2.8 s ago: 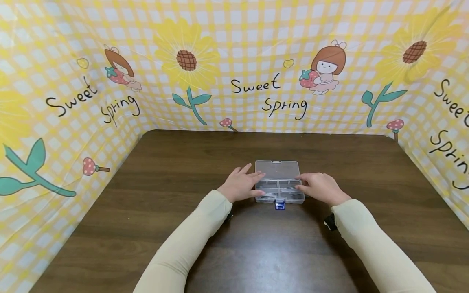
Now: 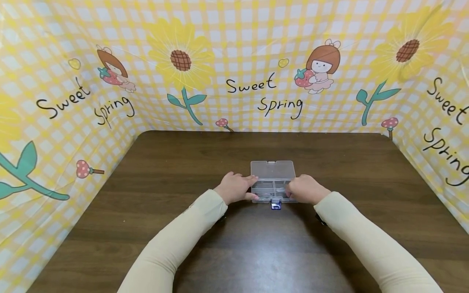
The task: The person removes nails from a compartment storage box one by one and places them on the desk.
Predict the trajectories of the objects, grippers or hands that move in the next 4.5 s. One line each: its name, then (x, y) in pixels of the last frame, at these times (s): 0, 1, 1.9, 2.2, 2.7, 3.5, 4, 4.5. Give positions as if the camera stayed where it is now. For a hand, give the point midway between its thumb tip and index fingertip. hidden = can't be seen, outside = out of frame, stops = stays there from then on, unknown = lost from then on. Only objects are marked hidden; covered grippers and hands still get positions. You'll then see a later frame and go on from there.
thin silver nail: hidden (286, 191) (307, 180) (312, 177) stops
right hand: (286, 194) (284, 191) (303, 178) (307, 176) (309, 175) (306, 180) stops

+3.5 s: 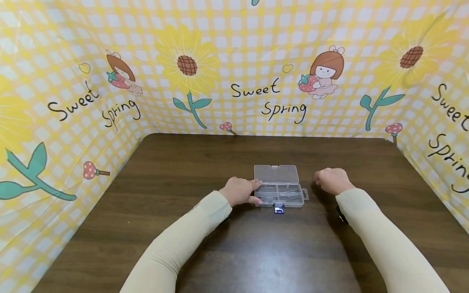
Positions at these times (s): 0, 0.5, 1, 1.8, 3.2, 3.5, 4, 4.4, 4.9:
thin silver nail: hidden hidden hidden hidden hidden hidden hidden (287, 192) (297, 189)
right hand: (310, 184) (311, 185) (312, 185) (299, 184) (284, 200) (286, 199) (286, 198) (285, 196) (293, 191)

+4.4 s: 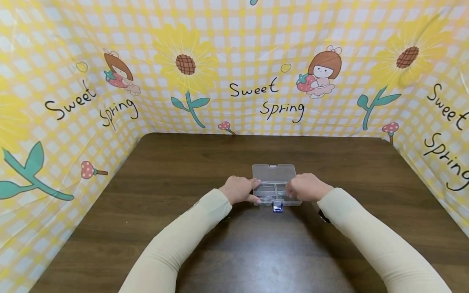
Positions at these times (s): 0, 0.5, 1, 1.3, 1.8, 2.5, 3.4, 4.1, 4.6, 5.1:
thin silver nail: (286, 191) (295, 188) (309, 184) (315, 182) (316, 185) (314, 186) (313, 187) hidden hidden hidden
right hand: (284, 195) (292, 190) (307, 185) (311, 183) (311, 184) (312, 186) (309, 186) (295, 188) (289, 195) (288, 197)

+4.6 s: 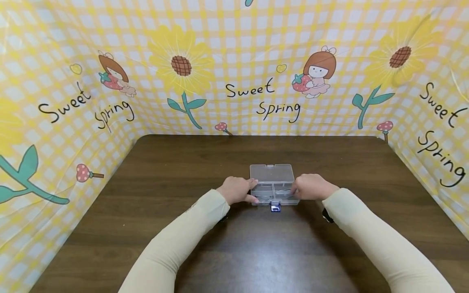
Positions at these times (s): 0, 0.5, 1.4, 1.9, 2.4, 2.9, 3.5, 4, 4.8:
thin silver nail: hidden hidden hidden hidden hidden hidden (291, 189) (302, 188) (314, 188)
right hand: (286, 195) (286, 196) (281, 196) (287, 192) (286, 192) (286, 194) (289, 189) (300, 188) (313, 189)

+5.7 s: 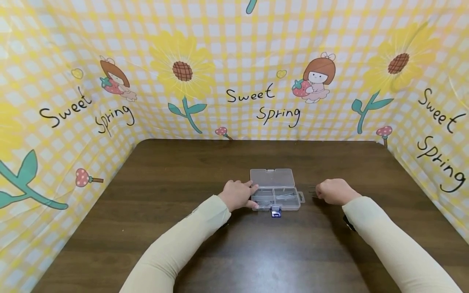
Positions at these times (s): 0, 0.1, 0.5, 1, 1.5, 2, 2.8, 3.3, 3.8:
right hand: (314, 195) (314, 195) (312, 195) (304, 189) (289, 189) (280, 191) stops

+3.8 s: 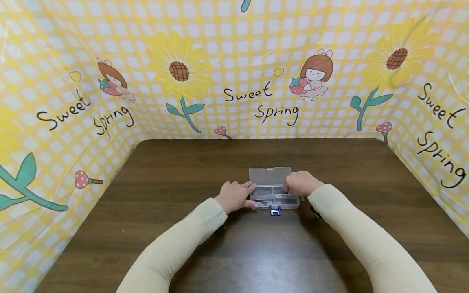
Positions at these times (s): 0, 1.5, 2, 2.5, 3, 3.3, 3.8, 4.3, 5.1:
thin silver nail: (283, 192) (299, 185) (311, 183) (323, 182) (326, 185) (326, 186) (325, 186) (325, 186) hidden
right hand: (281, 191) (297, 185) (310, 184) (319, 182) (325, 185) (326, 187) (324, 187) (321, 186) (307, 182)

